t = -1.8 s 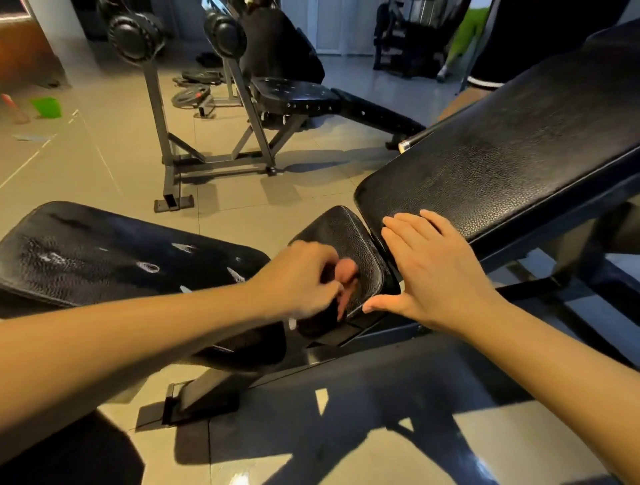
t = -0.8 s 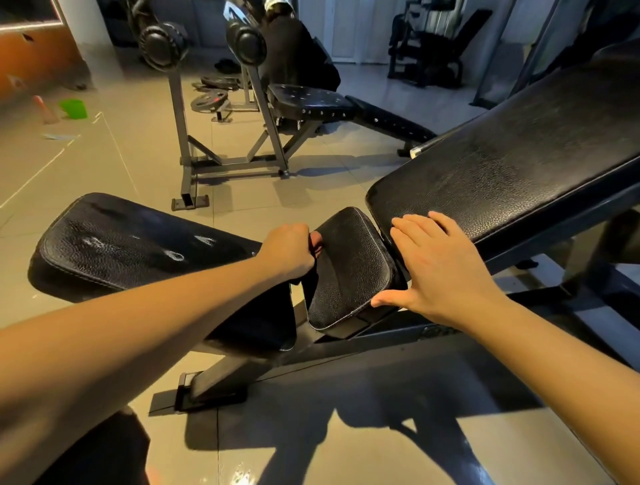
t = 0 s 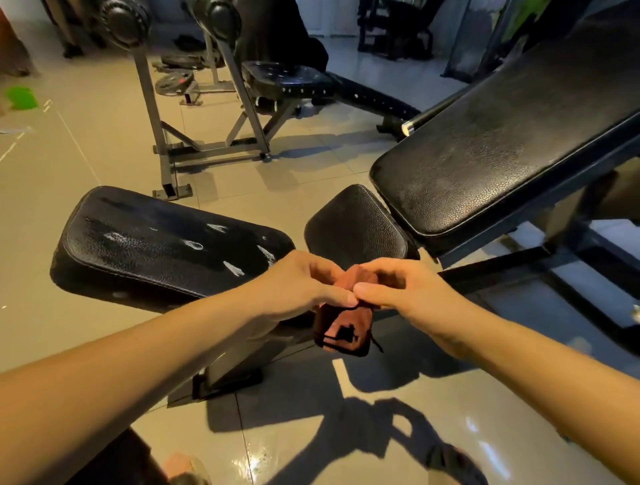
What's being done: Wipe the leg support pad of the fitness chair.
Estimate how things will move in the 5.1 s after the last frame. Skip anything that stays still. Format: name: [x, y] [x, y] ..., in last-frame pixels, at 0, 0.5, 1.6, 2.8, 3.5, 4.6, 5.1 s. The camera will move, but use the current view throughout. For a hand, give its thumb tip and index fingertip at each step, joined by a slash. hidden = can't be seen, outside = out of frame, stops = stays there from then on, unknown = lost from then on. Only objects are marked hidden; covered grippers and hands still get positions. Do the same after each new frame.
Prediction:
reddish-brown cleaning cloth: [345, 313] [359, 354] [275, 369] [237, 358] [213, 355] [269, 364] [223, 358]
left hand: [356, 296]/[351, 295] [344, 375]/[340, 348] [147, 334]/[113, 248] [152, 317]/[84, 228] [156, 319]/[152, 267] [155, 314]/[152, 268] [155, 313]/[153, 266]
right hand: [354, 287]/[344, 281] [370, 323]/[359, 329] [299, 346]/[292, 347] [270, 335]/[267, 336] [247, 326]/[243, 331] [294, 338]/[288, 345] [257, 329]/[252, 339]

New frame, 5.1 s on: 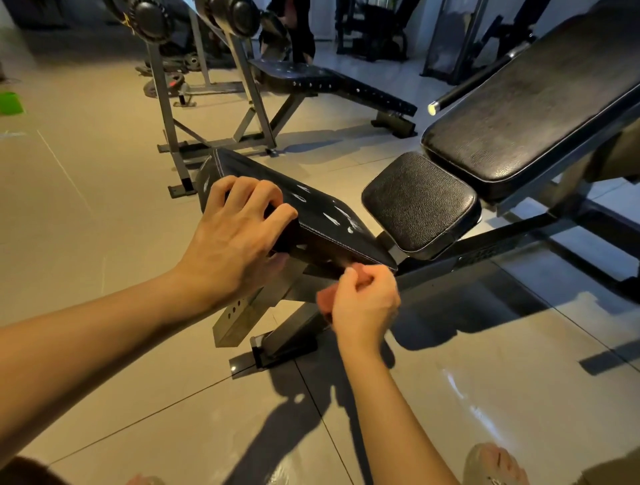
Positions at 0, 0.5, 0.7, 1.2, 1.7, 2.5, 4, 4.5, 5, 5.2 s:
reddish-brown cleaning cloth: [330, 296] [324, 293] [359, 302] [348, 304] [313, 295] [287, 293] [283, 277] [300, 275] [330, 294] [279, 280]
left hand: [279, 253]/[283, 208] [279, 254]/[283, 207] [279, 256]/[282, 209] [275, 256]/[282, 207] [277, 254]/[282, 205] [270, 254]/[282, 206] [256, 243]/[263, 196] [247, 235]/[244, 185] [250, 235]/[246, 187] [253, 234]/[246, 187]
right hand: [357, 269]/[356, 276] [344, 266]/[345, 271] [384, 280]/[382, 283] [375, 277]/[374, 280] [338, 265]/[337, 270] [312, 257]/[312, 267] [307, 247]/[308, 258] [331, 253]/[332, 263] [354, 264]/[353, 276] [299, 245]/[301, 256]

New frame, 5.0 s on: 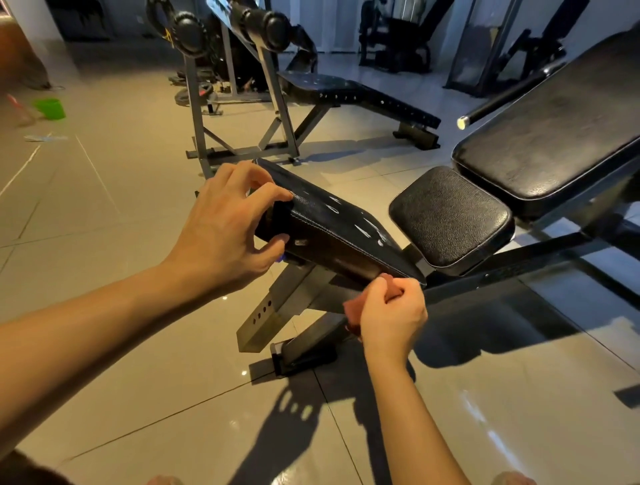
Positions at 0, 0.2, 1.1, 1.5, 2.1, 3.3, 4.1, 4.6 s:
reddish-brown cleaning cloth: [359, 305] [312, 289] [351, 299] [366, 307] [365, 315] [268, 264] [260, 268] [288, 276]
left hand: [286, 243]/[285, 197] [288, 243]/[285, 197] [286, 243]/[285, 197] [285, 244]/[285, 197] [286, 244]/[285, 197] [275, 222]/[275, 184] stops
right hand: [384, 277]/[384, 288] [333, 255]/[334, 267] [383, 272]/[384, 279] [392, 284]/[394, 288] [398, 292]/[400, 296] [282, 234]/[286, 240] [280, 233]/[286, 237] [310, 245]/[312, 253]

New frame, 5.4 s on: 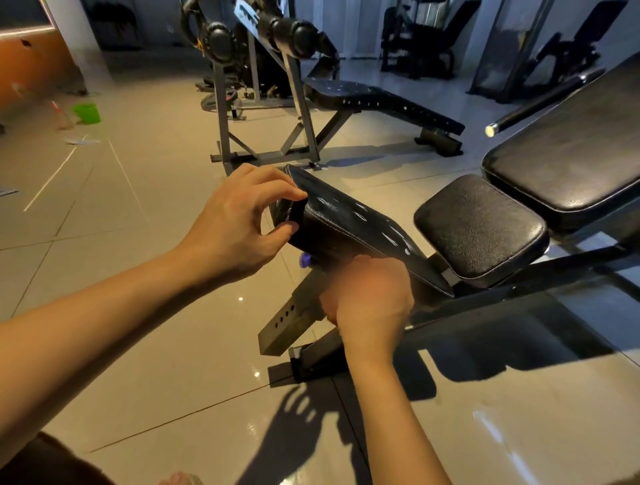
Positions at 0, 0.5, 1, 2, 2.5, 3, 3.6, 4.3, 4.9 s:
reddish-brown cleaning cloth: [333, 292] [311, 292] [315, 284] [334, 286] [339, 270] [279, 198] [268, 199] [263, 202] [270, 172]
left hand: [295, 222]/[304, 192] [296, 226]/[303, 192] [296, 226]/[303, 192] [268, 204]/[297, 182] [261, 188]/[282, 168] [303, 212]/[282, 181] [265, 151]/[279, 171] [265, 162]/[264, 165] [276, 160]/[273, 168]
right hand: [357, 261]/[359, 270] [334, 249]/[337, 260] [337, 247]/[341, 253] [363, 270]/[369, 267] [367, 246]/[367, 246] [317, 182]/[298, 177] [271, 217]/[278, 227] [299, 180]/[304, 147] [312, 172]/[294, 167]

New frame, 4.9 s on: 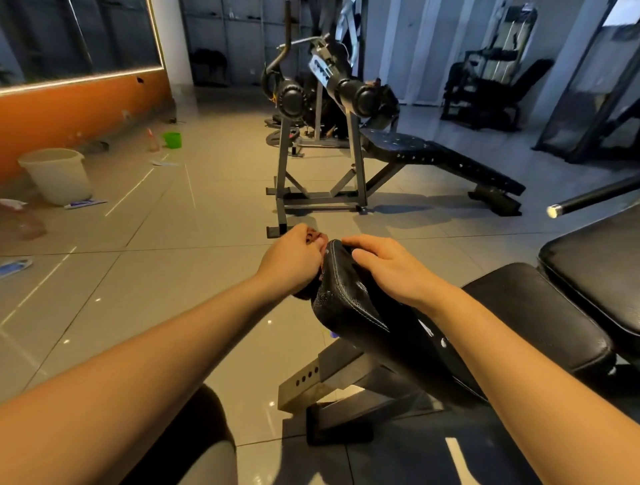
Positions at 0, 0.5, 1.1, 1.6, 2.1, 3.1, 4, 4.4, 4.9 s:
reddish-brown cleaning cloth: [315, 243] [318, 240] [317, 258] [322, 265] [322, 261] [322, 275] hidden hidden hidden
left hand: [322, 233]/[318, 238] [322, 233]/[315, 239] [325, 253]/[317, 260] [328, 255]/[321, 264] [338, 256]/[326, 270] [331, 268]/[322, 279] [322, 236]/[312, 250] [326, 227]/[315, 241] [341, 247]/[333, 258]

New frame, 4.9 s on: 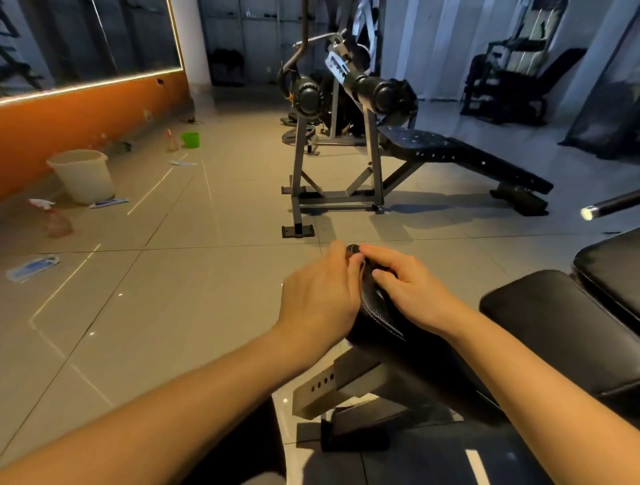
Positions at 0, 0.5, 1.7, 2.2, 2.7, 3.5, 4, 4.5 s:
reddish-brown cleaning cloth: hidden hidden [336, 260] [344, 287] [332, 254] [340, 269] [348, 312] [341, 287]
left hand: [361, 254]/[352, 266] [351, 263]/[341, 272] [332, 265]/[338, 255] [339, 308]/[353, 294] [333, 262]/[324, 250] [337, 272]/[341, 269] [336, 318]/[354, 300] [349, 284]/[349, 282]

